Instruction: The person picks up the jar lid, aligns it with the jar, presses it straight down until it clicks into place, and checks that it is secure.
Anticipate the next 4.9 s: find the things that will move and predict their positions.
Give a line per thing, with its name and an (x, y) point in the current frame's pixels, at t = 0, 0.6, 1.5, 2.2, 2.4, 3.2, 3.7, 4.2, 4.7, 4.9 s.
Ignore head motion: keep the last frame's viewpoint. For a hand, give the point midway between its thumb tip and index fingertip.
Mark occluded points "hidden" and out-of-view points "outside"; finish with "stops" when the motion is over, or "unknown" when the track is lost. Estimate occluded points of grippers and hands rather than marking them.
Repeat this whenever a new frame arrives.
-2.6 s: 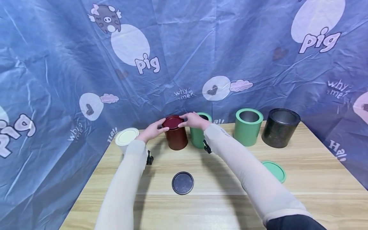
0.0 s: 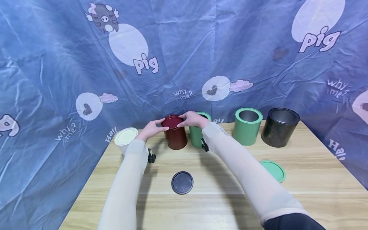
left hand: (170, 123) (170, 125) (170, 124) (170, 124) (170, 124) (170, 126) (172, 124) (180, 128) (202, 140) (211, 146)
right hand: (181, 121) (181, 123) (181, 122) (181, 122) (181, 123) (182, 124) (194, 118) (214, 125) (239, 138) (247, 146)

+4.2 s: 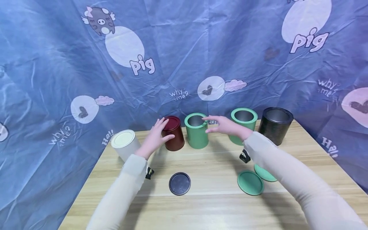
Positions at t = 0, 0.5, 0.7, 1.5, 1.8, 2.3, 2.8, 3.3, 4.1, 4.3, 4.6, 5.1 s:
left hand: (174, 128) (194, 140) (202, 146) (238, 170) (244, 177) (245, 182) (246, 184) stops
right hand: (208, 126) (232, 139) (239, 147) (261, 172) (262, 177) (262, 182) (262, 183) stops

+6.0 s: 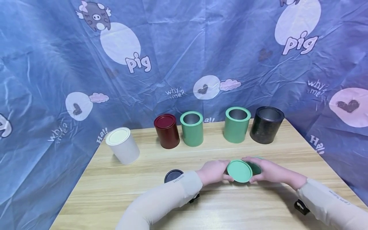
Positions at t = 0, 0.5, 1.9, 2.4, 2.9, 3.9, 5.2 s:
green jar lid: (239, 171) (235, 163) (213, 136) (205, 127) (197, 118) (191, 115) (191, 117)
left hand: (238, 175) (233, 165) (211, 137) (202, 128) (195, 119) (190, 116) (190, 118)
right hand: (251, 172) (246, 165) (224, 136) (215, 127) (208, 117) (202, 114) (201, 116)

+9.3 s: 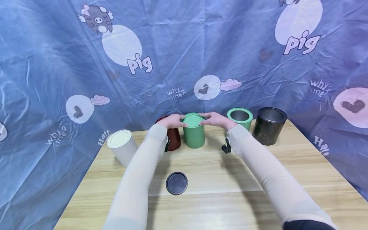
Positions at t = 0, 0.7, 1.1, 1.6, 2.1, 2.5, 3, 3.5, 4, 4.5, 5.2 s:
right hand: (202, 119) (202, 119) (202, 118) (204, 117) (212, 118) (223, 124) (241, 135) (262, 147) (271, 159) (275, 167) (274, 170)

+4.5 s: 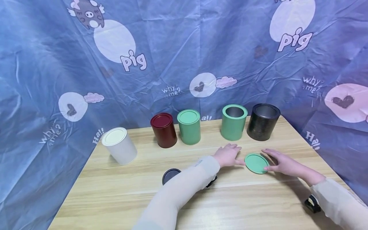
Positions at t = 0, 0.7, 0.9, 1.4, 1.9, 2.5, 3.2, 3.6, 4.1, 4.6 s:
green jar lid: (256, 164) (256, 164) (256, 164) (256, 162) (256, 161) (256, 162) (256, 160) (255, 158) (253, 154) (250, 148)
left hand: (249, 157) (248, 160) (250, 160) (254, 163) unknown
right hand: (268, 162) (267, 165) (268, 167) (268, 167) (268, 166) (267, 167) (267, 164) (267, 163) (266, 159) (265, 151)

